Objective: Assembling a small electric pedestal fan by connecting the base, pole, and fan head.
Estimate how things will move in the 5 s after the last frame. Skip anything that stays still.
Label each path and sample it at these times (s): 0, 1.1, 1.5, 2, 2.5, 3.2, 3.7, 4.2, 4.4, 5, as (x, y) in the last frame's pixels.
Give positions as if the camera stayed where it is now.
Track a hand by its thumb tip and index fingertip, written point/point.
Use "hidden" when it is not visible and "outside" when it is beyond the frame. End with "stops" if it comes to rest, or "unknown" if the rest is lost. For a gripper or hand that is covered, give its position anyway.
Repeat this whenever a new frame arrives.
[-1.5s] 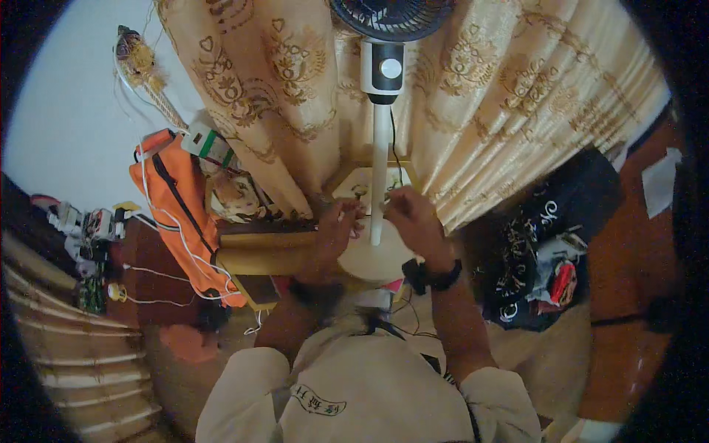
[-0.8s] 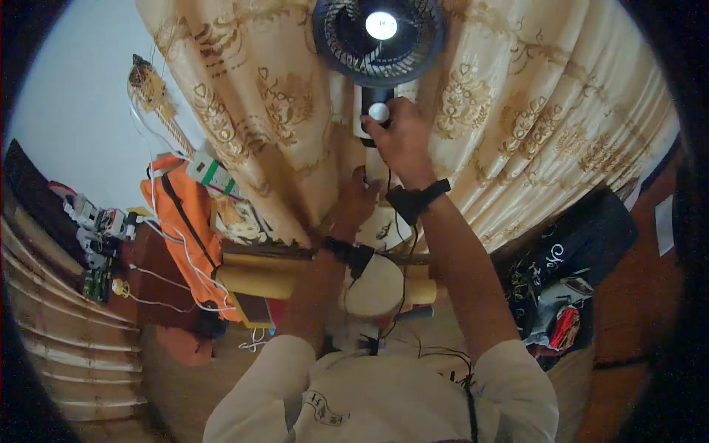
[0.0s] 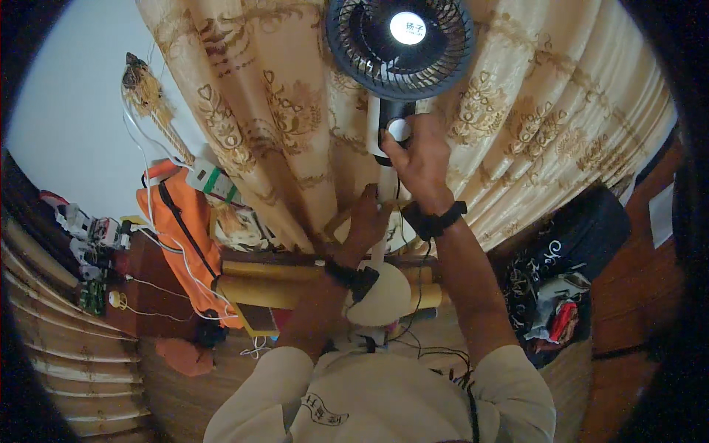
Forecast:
black and white fan head with motor housing: (399, 58) (445, 68) (384, 90) (105, 320) (124, 441) hidden hidden hidden hidden hidden
white upper pole section: (385, 184) (391, 216) (372, 256) (262, 395) outside outside outside outside outside outside
round white fan base with lower pole: (377, 292) (348, 319) (359, 390) outside outside outside outside outside outside outside
left hand: (392, 202)/(380, 188) (409, 232)/(394, 209) (401, 265)/(368, 235) (288, 364)/(252, 355) (209, 438)/(186, 434) outside outside outside outside outside
right hand: (386, 136)/(408, 125) (413, 177)/(437, 165) (384, 186)/(422, 167) (229, 392)/(217, 370) outside outside (190, 441)/(186, 434) (178, 430)/(173, 424) (162, 428)/(158, 422) outside

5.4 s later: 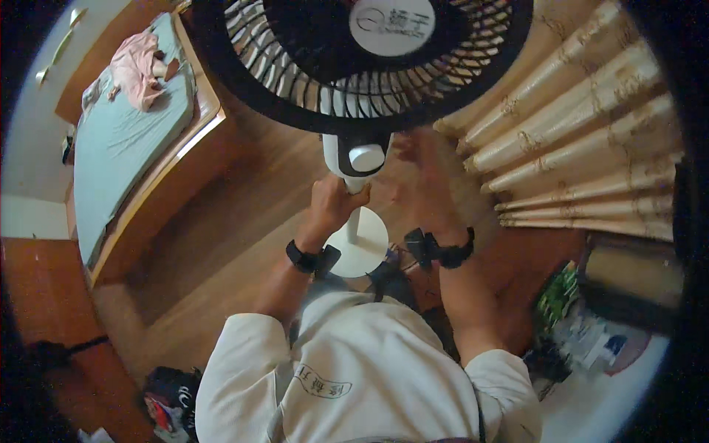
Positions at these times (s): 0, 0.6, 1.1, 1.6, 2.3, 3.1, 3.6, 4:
black and white fan head with motor housing: (361, 66) (470, 57) (427, 69) (388, 107) (383, 135) (398, 149) (388, 142) (403, 151)
white upper pole section: (354, 188) (375, 163) (357, 157) (358, 177) (367, 188) (379, 208) stops
round white fan base with lower pole: (353, 241) (313, 223) (315, 207) (334, 214) (350, 226) (380, 237) (365, 244) (365, 239)
left hand: (369, 195)/(360, 180) (389, 175)/(376, 156) (373, 163)/(357, 155) (370, 180)/(357, 164) (374, 194)/(368, 181) (394, 204)/(387, 197) (382, 201)/(375, 193) (389, 200)/(386, 192)
right hand: (378, 181)/(402, 132) (429, 111)/(430, 91) (382, 113)/(388, 92) (373, 143)/(376, 134) (382, 160)/(377, 149) (386, 197)/(385, 182) (377, 186)/(378, 178) (396, 184)/(395, 178)

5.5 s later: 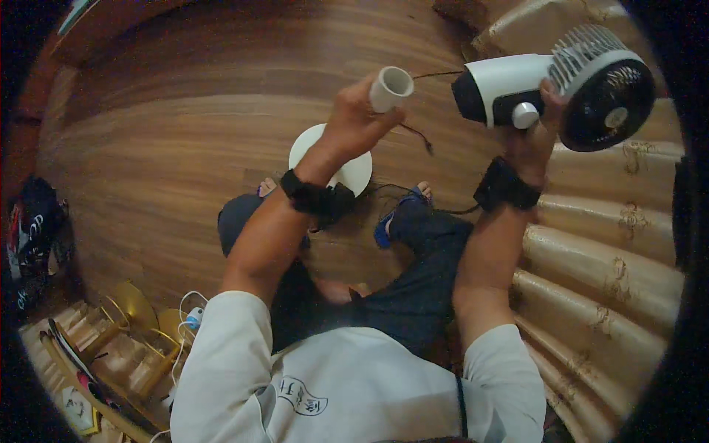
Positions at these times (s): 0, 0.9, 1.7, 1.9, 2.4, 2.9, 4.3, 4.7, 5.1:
black and white fan head with motor housing: (571, 91) (452, 132) (417, 138) (415, 138) (417, 144) stops
white upper pole section: (383, 95) (286, 88) (318, 100) (309, 106) (307, 111) (305, 88) (500, 88) (501, 93) (510, 97)
round white fan base with lower pole: (330, 164) (309, 159) (348, 121) (339, 122) (341, 123) (326, 137) (289, 149) (316, 174) (324, 182)
left hand: (404, 113)/(396, 89) (320, 87)/(309, 84) (357, 103)/(344, 96) (346, 109)/(332, 102) (344, 112)/(330, 107) (348, 90)/(332, 88) (379, 143)/(378, 112) (387, 154)/(389, 127) (390, 162)/(385, 139)
right hand: (538, 91)/(541, 78) (432, 128)/(428, 132) (392, 147)/(391, 150) (393, 146)/(392, 152) (393, 153)/(396, 157) (356, 146)/(367, 131) (467, 95)/(460, 83) (486, 84)/(488, 81) (482, 87)/(487, 94)

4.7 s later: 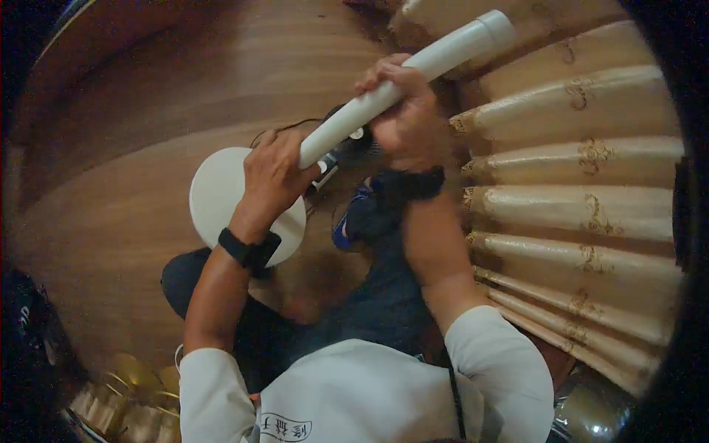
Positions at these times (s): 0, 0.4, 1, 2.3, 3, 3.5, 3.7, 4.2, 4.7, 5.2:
white upper pole section: (415, 71) (427, 73) (406, 63) (407, 63) (412, 65) (415, 63) (412, 62) (413, 62) (409, 62) (397, 75)
round white fan base with lower pole: (246, 206) (254, 212) (269, 228) (226, 212) (233, 213) (236, 213) (234, 215) (236, 216) (233, 211) (225, 205)
left hand: (315, 165)/(310, 138) (320, 172)/(309, 151) (331, 185)/(330, 157) (303, 164)/(295, 136) (310, 167)/(304, 133) (307, 169)/(301, 138) (309, 169)/(302, 139) (308, 170)/(300, 142) (306, 168)/(298, 140) (291, 165)/(283, 139)
right hand: (394, 66)/(397, 63) (389, 71)/(398, 77) (383, 85)/(380, 71) (345, 107)/(354, 82) (357, 103)/(355, 75) (356, 111)/(352, 79) (347, 117)/(349, 87) (349, 116)/(350, 85) (351, 104)/(353, 89) (343, 119)/(342, 111)

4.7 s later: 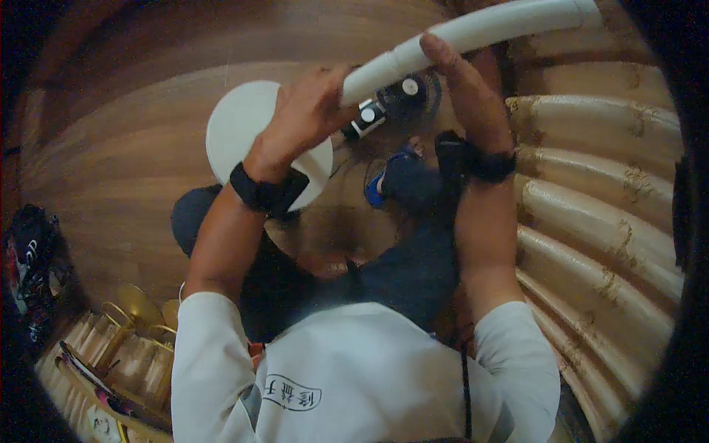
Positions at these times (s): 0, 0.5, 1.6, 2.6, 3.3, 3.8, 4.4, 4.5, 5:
white upper pole section: (493, 23) (478, 33) (481, 39) (486, 38) (503, 29) (505, 32) (507, 33) (504, 32) (499, 27)
round white fan base with lower pole: (267, 146) (259, 138) (306, 117) (320, 112) (288, 136) stops
left hand: (356, 110)/(352, 79) (341, 104)/(336, 76) (368, 112)/(362, 80) (374, 106)/(364, 85) (361, 112)/(356, 85) (363, 113)/(360, 77) stops
right hand: (428, 48)/(427, 34) (417, 61)/(414, 54) (483, 41)/(460, 27) (480, 42)/(462, 29) (442, 50)/(445, 31) (413, 64)/(430, 46) (448, 64)/(453, 23) (440, 67)/(445, 31) (431, 71)/(435, 38)

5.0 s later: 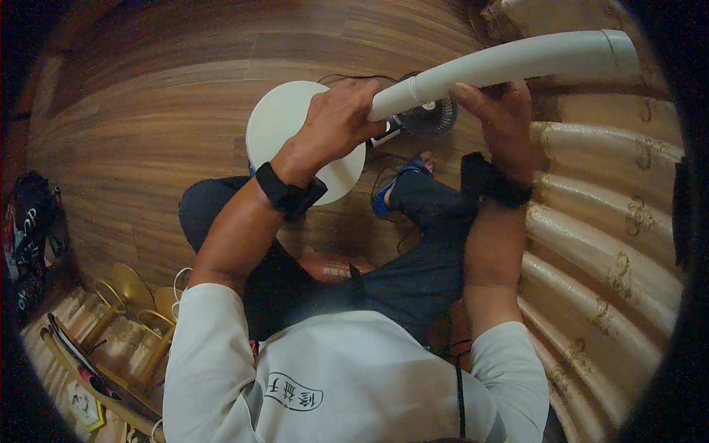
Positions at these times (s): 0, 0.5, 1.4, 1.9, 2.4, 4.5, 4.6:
white upper pole section: (523, 58) (517, 56) (512, 50) (506, 52) (506, 52) (137, 10) (138, 20)
round white fan base with lower pole: (306, 142) (306, 141) (306, 134) (303, 138) (302, 141) (379, 116) (380, 111)
left hand: (384, 126)/(383, 90) (381, 122)/(381, 93) (376, 119)/(377, 84) (376, 119)/(375, 89) (380, 122)/(379, 89) (246, 16)/(250, 20) (239, 15)/(245, 21)
right hand: (454, 93)/(460, 61) (435, 92)/(442, 64) (431, 88)/(438, 62) (419, 92)/(426, 69) (435, 87)/(441, 66) (460, 61)/(452, 65) (455, 63)/(448, 67)

